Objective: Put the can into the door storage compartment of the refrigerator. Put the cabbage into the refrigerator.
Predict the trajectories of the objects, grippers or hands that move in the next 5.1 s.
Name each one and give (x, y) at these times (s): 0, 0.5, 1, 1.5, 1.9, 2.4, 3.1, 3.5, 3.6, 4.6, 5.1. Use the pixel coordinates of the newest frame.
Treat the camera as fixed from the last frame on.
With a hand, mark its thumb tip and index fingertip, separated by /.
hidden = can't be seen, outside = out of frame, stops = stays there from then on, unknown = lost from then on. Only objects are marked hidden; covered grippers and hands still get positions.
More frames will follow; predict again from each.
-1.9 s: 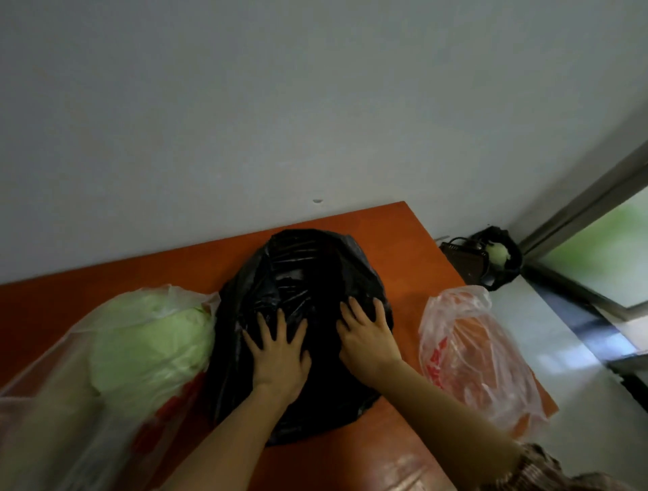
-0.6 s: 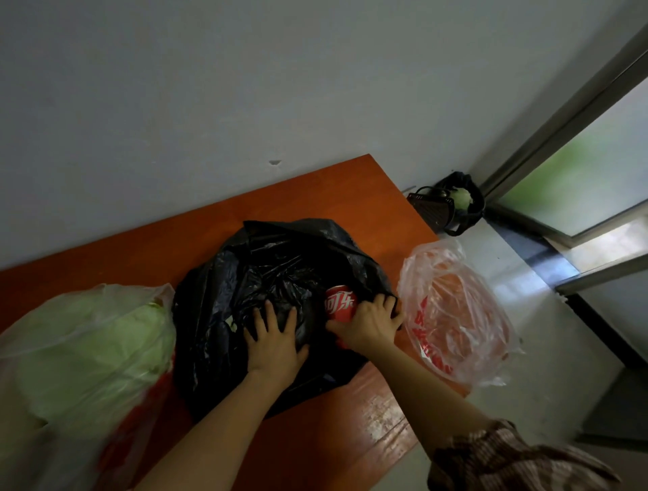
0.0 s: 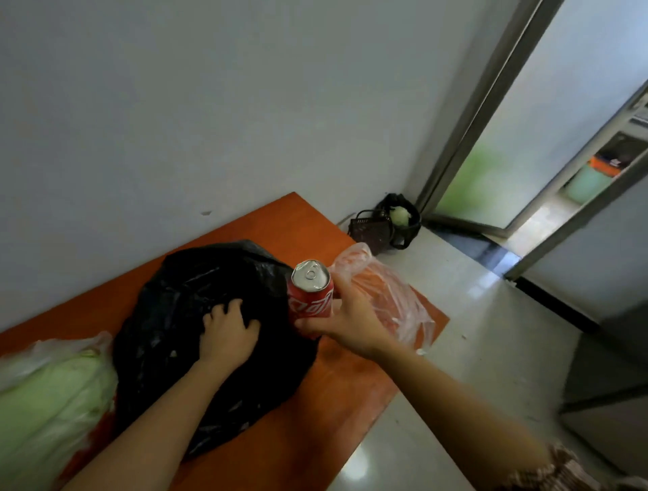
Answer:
red cola can: (311, 296) outside hidden hidden hidden hidden hidden hidden hidden hidden hidden
left hand: (254, 318)/(238, 299) (568, 311)/(540, 279) outside unknown
right hand: (297, 324)/(311, 276) outside outside unknown

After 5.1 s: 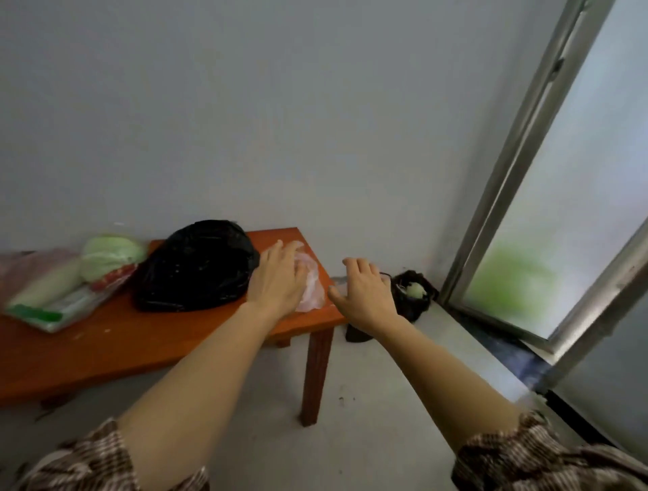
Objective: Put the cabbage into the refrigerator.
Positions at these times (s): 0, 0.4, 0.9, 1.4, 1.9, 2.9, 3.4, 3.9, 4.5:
clear plastic bag with red print: (71, 285) (71, 285) (71, 285) (72, 288) (85, 291) (86, 309) (80, 301) (83, 306) (83, 306)
left hand: (299, 259)/(293, 239) (176, 248)/(170, 238) (86, 250)/(77, 227) (55, 284)/(71, 281) (53, 303)/(49, 310) (111, 242)/(110, 247) (101, 239)/(104, 242) (108, 239)/(115, 242) (93, 215)/(97, 218)
right hand: (330, 283)/(344, 261) (213, 267)/(225, 249) (123, 259)/(138, 244) (103, 278)/(96, 270) (113, 271)/(114, 276) (101, 238)/(124, 238) (93, 252)/(135, 239) (89, 262)/(140, 244) (85, 238)/(133, 229)

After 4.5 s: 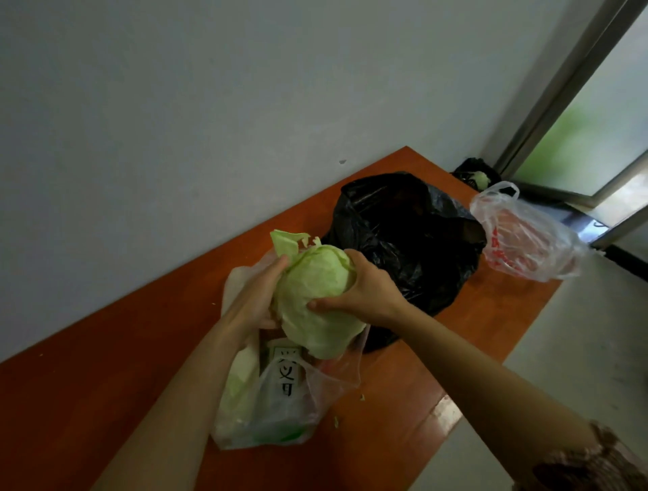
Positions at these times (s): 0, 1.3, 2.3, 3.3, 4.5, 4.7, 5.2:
green cabbage: (320, 301) outside hidden hidden outside outside outside
left hand: (289, 253)/(299, 256) outside unknown
right hand: (309, 301)/(339, 248) outside unknown

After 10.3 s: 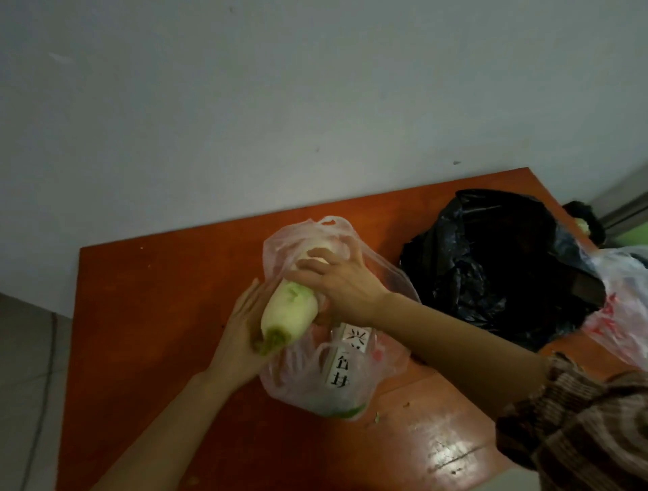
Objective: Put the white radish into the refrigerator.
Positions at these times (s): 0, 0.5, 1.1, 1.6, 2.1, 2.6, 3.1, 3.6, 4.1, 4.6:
white radish: (297, 299) (382, 254) (595, 280) outside hidden hidden hidden hidden hidden hidden
clear plastic bag with red print: (334, 324) (358, 323) stops
left hand: (303, 332)/(288, 273) (378, 302)/(369, 265) (553, 337)/(540, 265) outside unknown
right hand: (313, 315)/(286, 270) (378, 270)/(387, 232) outside outside unknown

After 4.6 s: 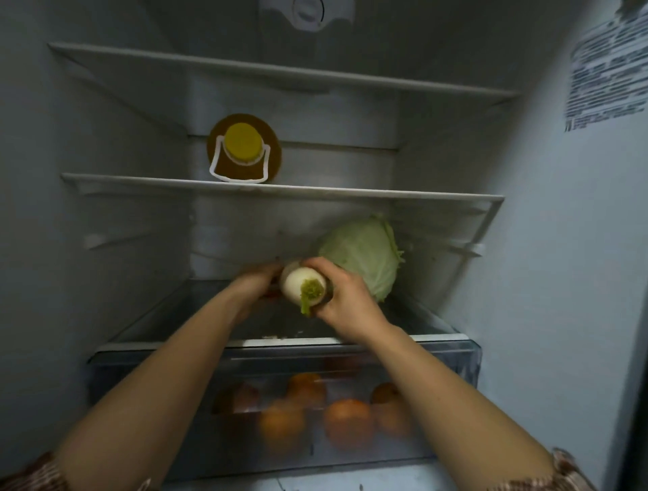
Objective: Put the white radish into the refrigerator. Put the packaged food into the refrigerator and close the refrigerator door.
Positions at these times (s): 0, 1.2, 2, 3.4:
white radish: (302, 283) (302, 306) (302, 306) hidden
left hand: (283, 266)/(290, 271) (260, 331)/(260, 306) unknown
right hand: (300, 305)/(300, 266) (327, 370)/(325, 333) unknown

